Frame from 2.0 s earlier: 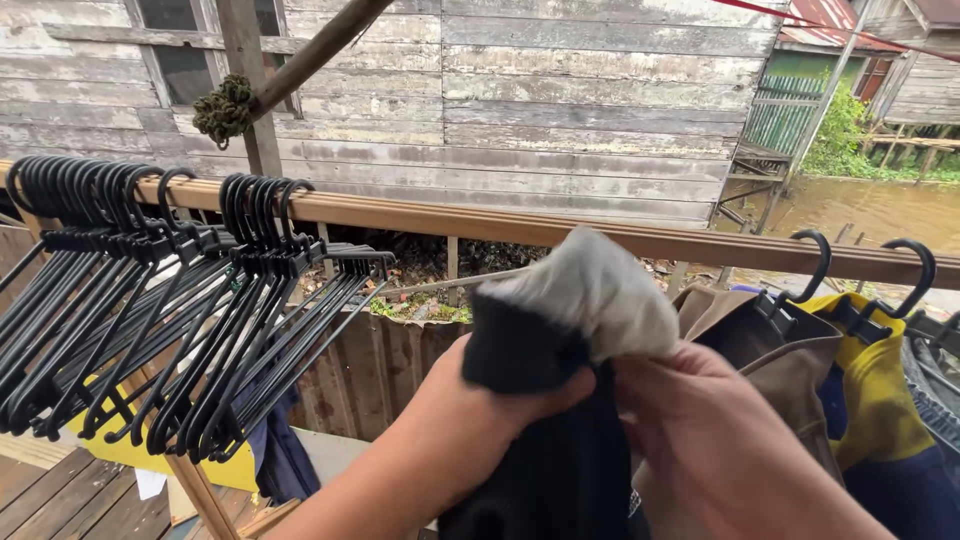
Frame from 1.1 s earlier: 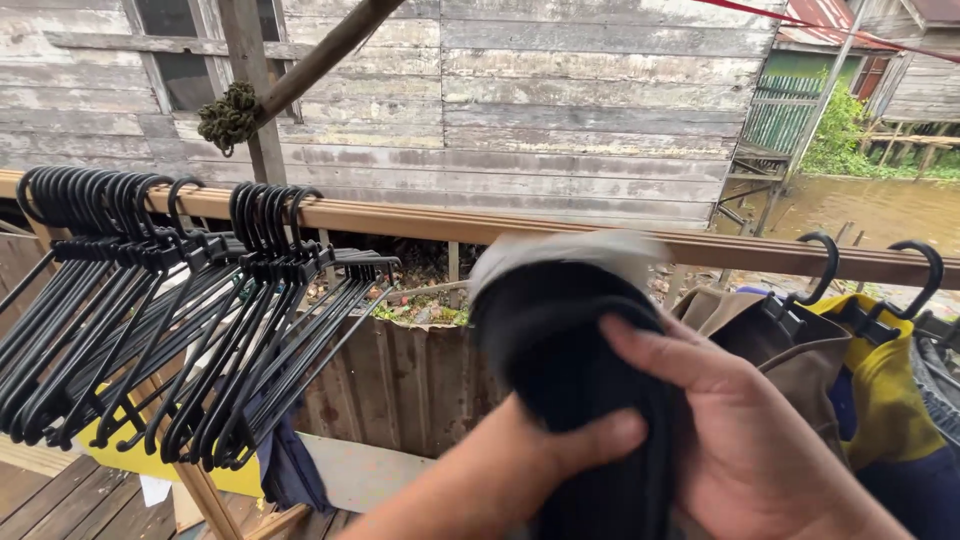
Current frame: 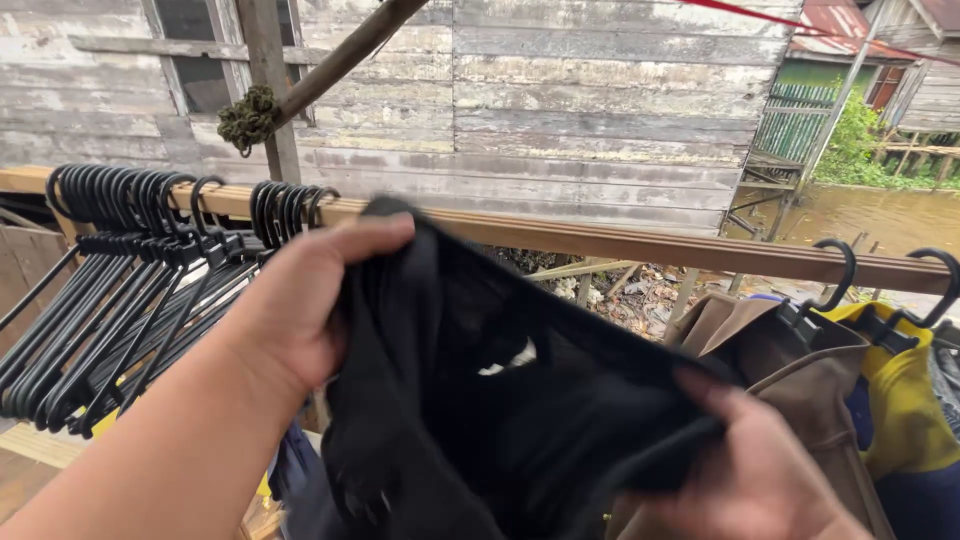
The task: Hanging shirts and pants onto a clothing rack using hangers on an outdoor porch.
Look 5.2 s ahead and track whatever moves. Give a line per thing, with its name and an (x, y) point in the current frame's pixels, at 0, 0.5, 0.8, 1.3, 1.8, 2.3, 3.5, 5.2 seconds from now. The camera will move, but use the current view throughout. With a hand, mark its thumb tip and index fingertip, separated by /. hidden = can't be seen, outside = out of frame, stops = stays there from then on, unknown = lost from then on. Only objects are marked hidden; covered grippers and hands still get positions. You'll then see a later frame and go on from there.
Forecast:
black shorts with pale pocket lining: (495, 397) (579, 406) (540, 406) (573, 428) (600, 404) (511, 418) (505, 462) (552, 442)
black plastic hanger: (307, 319) (307, 319) (307, 319) (307, 319) (307, 319) (309, 279) (322, 282) (494, 459)
left hand: (392, 220)/(404, 225) (544, 335)/(549, 326) (566, 316)/(567, 309) (423, 385)/(415, 342) (441, 447)/(444, 406) (356, 354)/(331, 325) (267, 338)/(287, 291) (470, 520)/(482, 499)
right hand: (668, 380)/(620, 387) (609, 345)/(583, 353) (568, 414)/(552, 397) (713, 362)/(679, 372) (651, 297)/(612, 323) (595, 312)/(576, 331) (576, 357)/(547, 377) (565, 396)/(553, 381)

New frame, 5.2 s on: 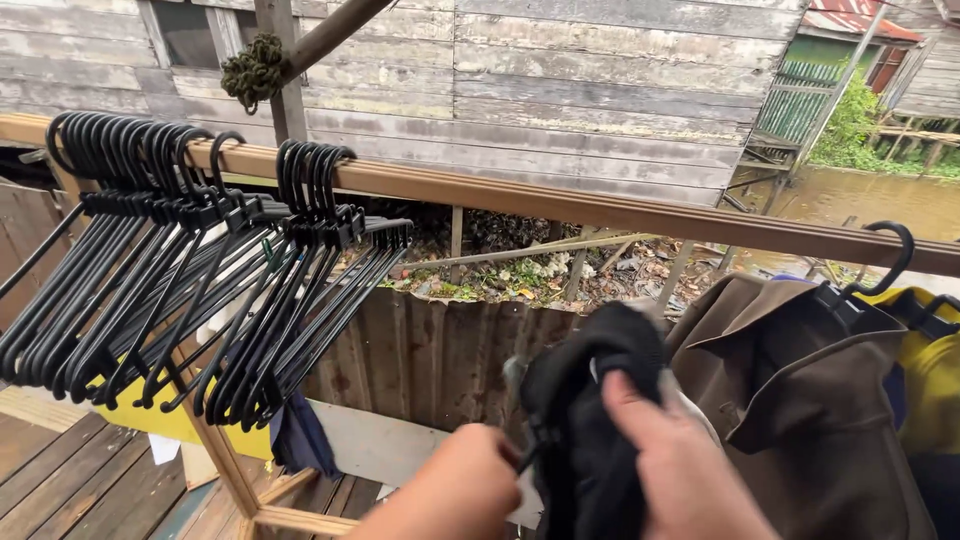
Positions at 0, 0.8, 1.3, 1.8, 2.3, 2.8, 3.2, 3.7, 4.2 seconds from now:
black shorts with pale pocket lining: (593, 420) (613, 429) (659, 439) (644, 438) (525, 434) (537, 432) (637, 441) (634, 425) (629, 443)
black plastic hanger: (528, 435) (470, 441) (518, 424) (491, 389) (511, 359) (549, 357) (595, 329) (666, 341) (694, 369)
left hand: (508, 493)/(517, 473) (476, 413)/(477, 420) (507, 391)/(526, 396) (555, 376)/(554, 384) (631, 385)/(628, 384) (653, 415)/(657, 399) (482, 331)/(444, 271) (611, 356)/(597, 347) (485, 356)/(520, 323)
right hand: (613, 376)/(594, 361) (689, 385)/(641, 389) (681, 368)/(624, 377) (788, 363)/(760, 357) (639, 400)/(680, 357) (684, 415)/(691, 379) (740, 408)/(758, 369) (781, 408)/(805, 379) (840, 362)/(835, 353)

